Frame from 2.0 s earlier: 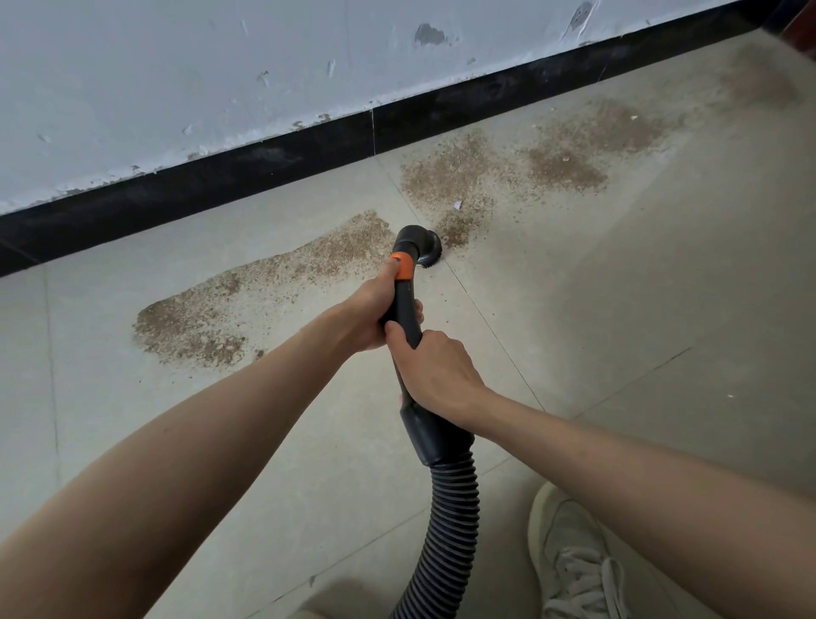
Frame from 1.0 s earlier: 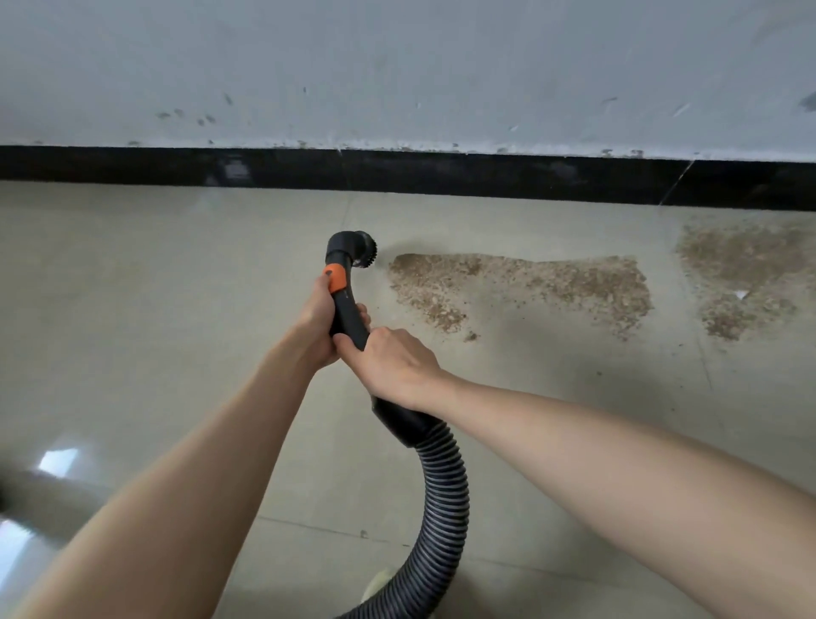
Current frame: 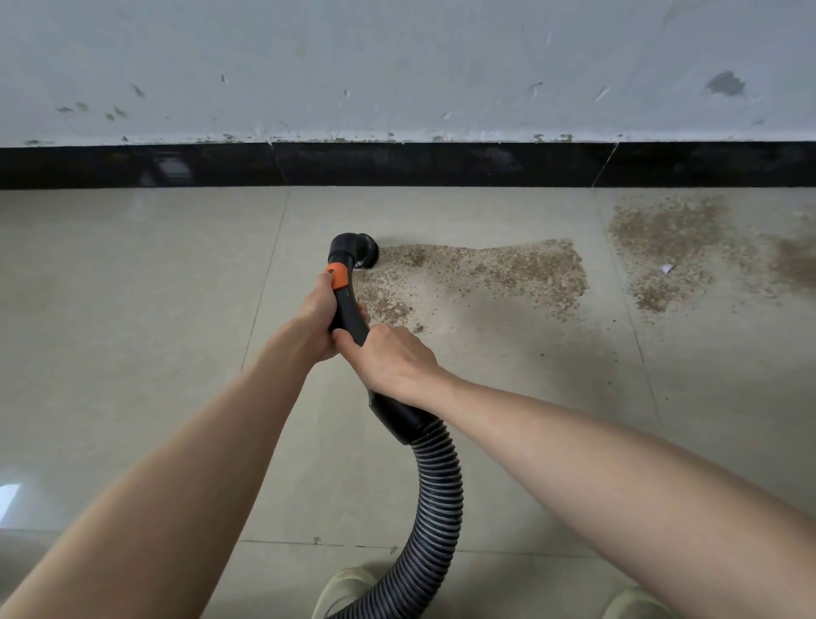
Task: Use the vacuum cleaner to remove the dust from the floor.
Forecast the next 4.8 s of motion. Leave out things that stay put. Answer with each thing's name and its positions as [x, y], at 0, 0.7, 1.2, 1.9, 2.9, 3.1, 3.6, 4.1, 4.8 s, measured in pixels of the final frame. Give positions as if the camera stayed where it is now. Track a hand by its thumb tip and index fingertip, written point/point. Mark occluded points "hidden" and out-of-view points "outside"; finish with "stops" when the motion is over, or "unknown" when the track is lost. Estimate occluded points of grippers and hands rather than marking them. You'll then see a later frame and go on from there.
black vacuum hose wand with orange slider and brush nozzle: [349, 315] [409, 305] [444, 315] [516, 320] [570, 305] [570, 313] [578, 326] [577, 338] [572, 363]
left hand: [341, 272]/[357, 300] [401, 264]/[413, 290] [433, 272]/[443, 299] [502, 273]/[513, 303] [564, 262]/[569, 291] [563, 267]/[566, 297] [574, 277]/[580, 310] [573, 286]/[579, 318] [579, 310]/[572, 345]
right hand: [338, 326]/[366, 356] [404, 315]/[436, 350] [442, 328]/[474, 364] [513, 331]/[542, 370] [565, 313]/[583, 354] [565, 318]/[584, 359] [576, 331]/[586, 375] [572, 344]/[584, 393] [564, 374]/[570, 428]

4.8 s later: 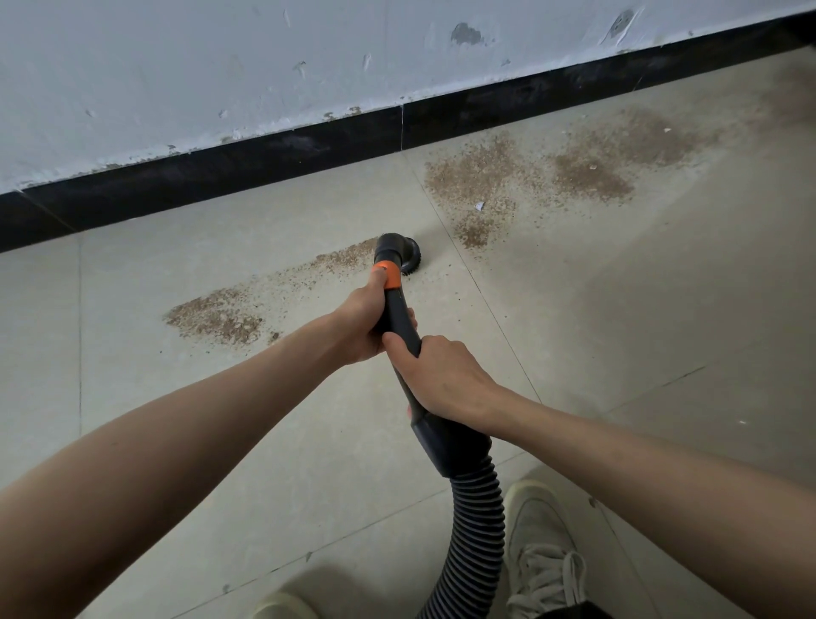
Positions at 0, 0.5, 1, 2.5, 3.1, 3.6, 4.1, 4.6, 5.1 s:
black vacuum hose wand with orange slider and brush nozzle: [398, 318] [409, 302] [424, 333] [136, 431] [173, 407] [223, 381] [284, 362] [340, 341] [376, 322]
left hand: [393, 268]/[403, 300] [402, 250]/[411, 284] [425, 278]/[431, 317] [99, 380]/[145, 394] [144, 347]/[178, 373] [194, 323]/[221, 350] [256, 303]/[280, 333] [316, 282]/[336, 313] [357, 263]/[373, 297]
right hand: [384, 331]/[407, 376] [392, 313]/[413, 358] [407, 344]/[419, 388] [112, 462]/[176, 473] [154, 438]/[212, 449] [208, 407]/[260, 424] [272, 385]/[316, 407] [329, 360]/[366, 387] [367, 338]/[397, 369]

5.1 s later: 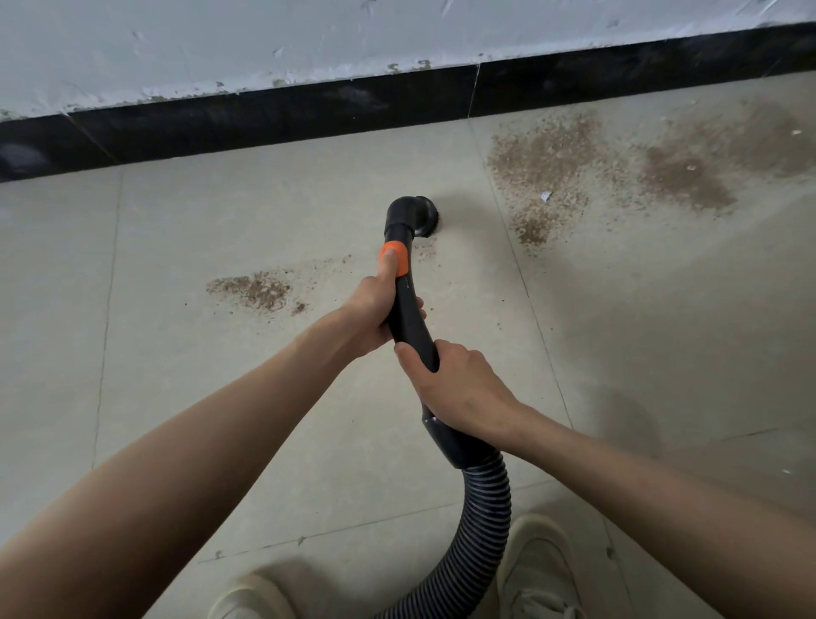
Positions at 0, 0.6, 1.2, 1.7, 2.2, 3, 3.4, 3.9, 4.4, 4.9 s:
black vacuum hose wand with orange slider and brush nozzle: [408, 319] [361, 283] [150, 362] [169, 415] [195, 402] [202, 395] [245, 433] [289, 450] [262, 401] [281, 420]
left hand: [398, 248]/[409, 288] [347, 219]/[365, 255] [119, 301]/[149, 328] [138, 345]/[169, 372] [170, 333]/[194, 363] [175, 326]/[197, 358] [210, 362]/[237, 392] [252, 384]/[276, 413] [227, 336]/[252, 363] [249, 350]/[274, 375]
right hand: [395, 339]/[422, 377] [349, 304]/[380, 343] [132, 386]/[194, 410] [153, 447]/[218, 465] [172, 437]/[236, 458] [179, 425]/[238, 450] [231, 474]/[288, 487] [296, 489]/[345, 490] [257, 433]/[309, 439] [269, 460]/[328, 479]

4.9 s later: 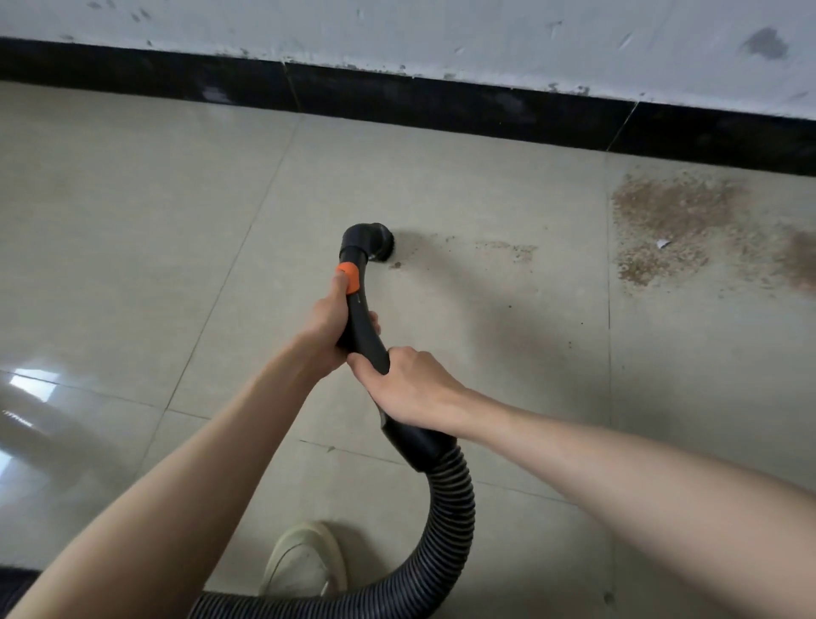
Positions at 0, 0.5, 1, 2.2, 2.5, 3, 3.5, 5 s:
black vacuum hose wand with orange slider and brush nozzle: [362, 332] [395, 370] [375, 300] [517, 341] [525, 321] [514, 301] [473, 339] [426, 388]
left hand: [356, 270]/[366, 299] [380, 303]/[394, 333] [372, 244]/[376, 271] [518, 275]/[518, 306] [530, 258]/[529, 290] [529, 239]/[521, 273] [506, 268]/[498, 304] [482, 356]/[450, 356]
right hand: [347, 352]/[383, 390] [384, 394]/[424, 432] [361, 318]/[392, 356] [507, 357]/[530, 399] [517, 333]/[531, 375] [502, 309]/[511, 354] [468, 358]/[460, 384] [493, 305]/[486, 316]

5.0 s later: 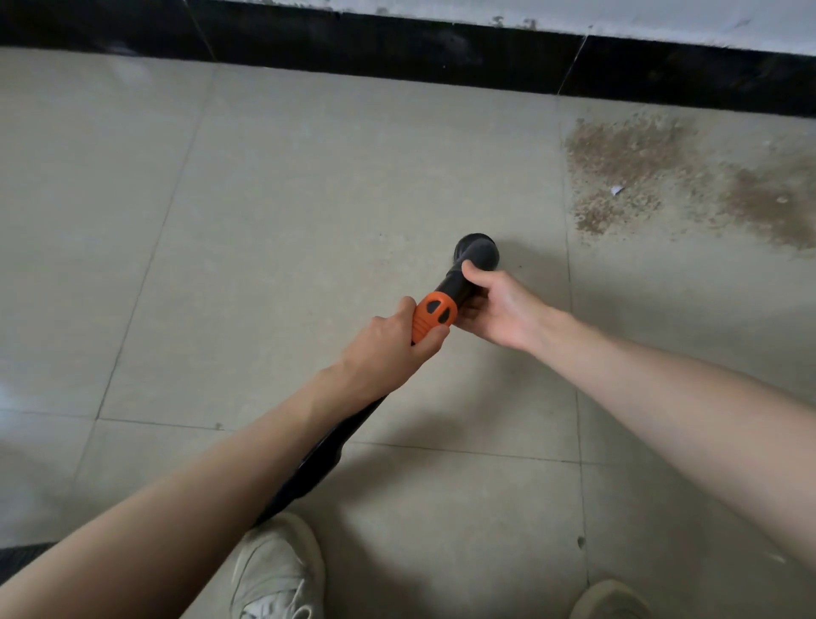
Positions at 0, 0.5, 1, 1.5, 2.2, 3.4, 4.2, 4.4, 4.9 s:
black vacuum hose wand with orange slider and brush nozzle: [389, 364] [320, 354] [282, 351] [273, 321] [345, 349] [525, 364] [436, 186] [296, 15] hidden
left hand: [444, 323]/[411, 327] [363, 299]/[336, 313] [318, 285]/[303, 303] [267, 226]/[281, 261] [342, 269]/[349, 308] [536, 283]/[535, 330] [388, 183]/[405, 204] [182, 89]/[224, 135] unknown
right hand: [453, 268]/[447, 281] [371, 243]/[366, 258] [337, 233]/[333, 247] [276, 338]/[279, 367] [332, 372]/[351, 404] [517, 382]/[519, 422] [427, 143]/[401, 197] outside/[253, 28] unknown

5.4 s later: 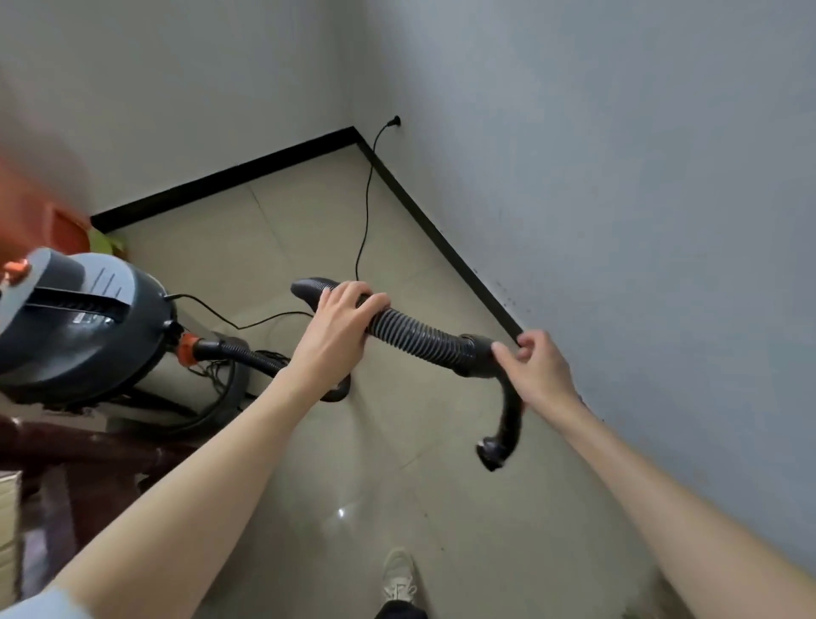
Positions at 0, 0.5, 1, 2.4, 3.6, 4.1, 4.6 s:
black vacuum hose wand with orange slider and brush nozzle: [509, 380] [504, 462] [502, 390] [250, 138] [137, 222] [154, 238] [186, 241]
left hand: [357, 332]/[382, 304] [446, 314]/[457, 286] [498, 409]/[478, 428] [195, 121]/[227, 134] [70, 300]/[44, 300] [41, 301]/[67, 313] [52, 298]/[80, 309]
right hand: [494, 343]/[511, 344] [503, 352]/[511, 353] [676, 372]/[649, 390] [246, 168]/[273, 173] [138, 234]/[159, 242] [155, 249]/[173, 258] [190, 253]/[206, 261]

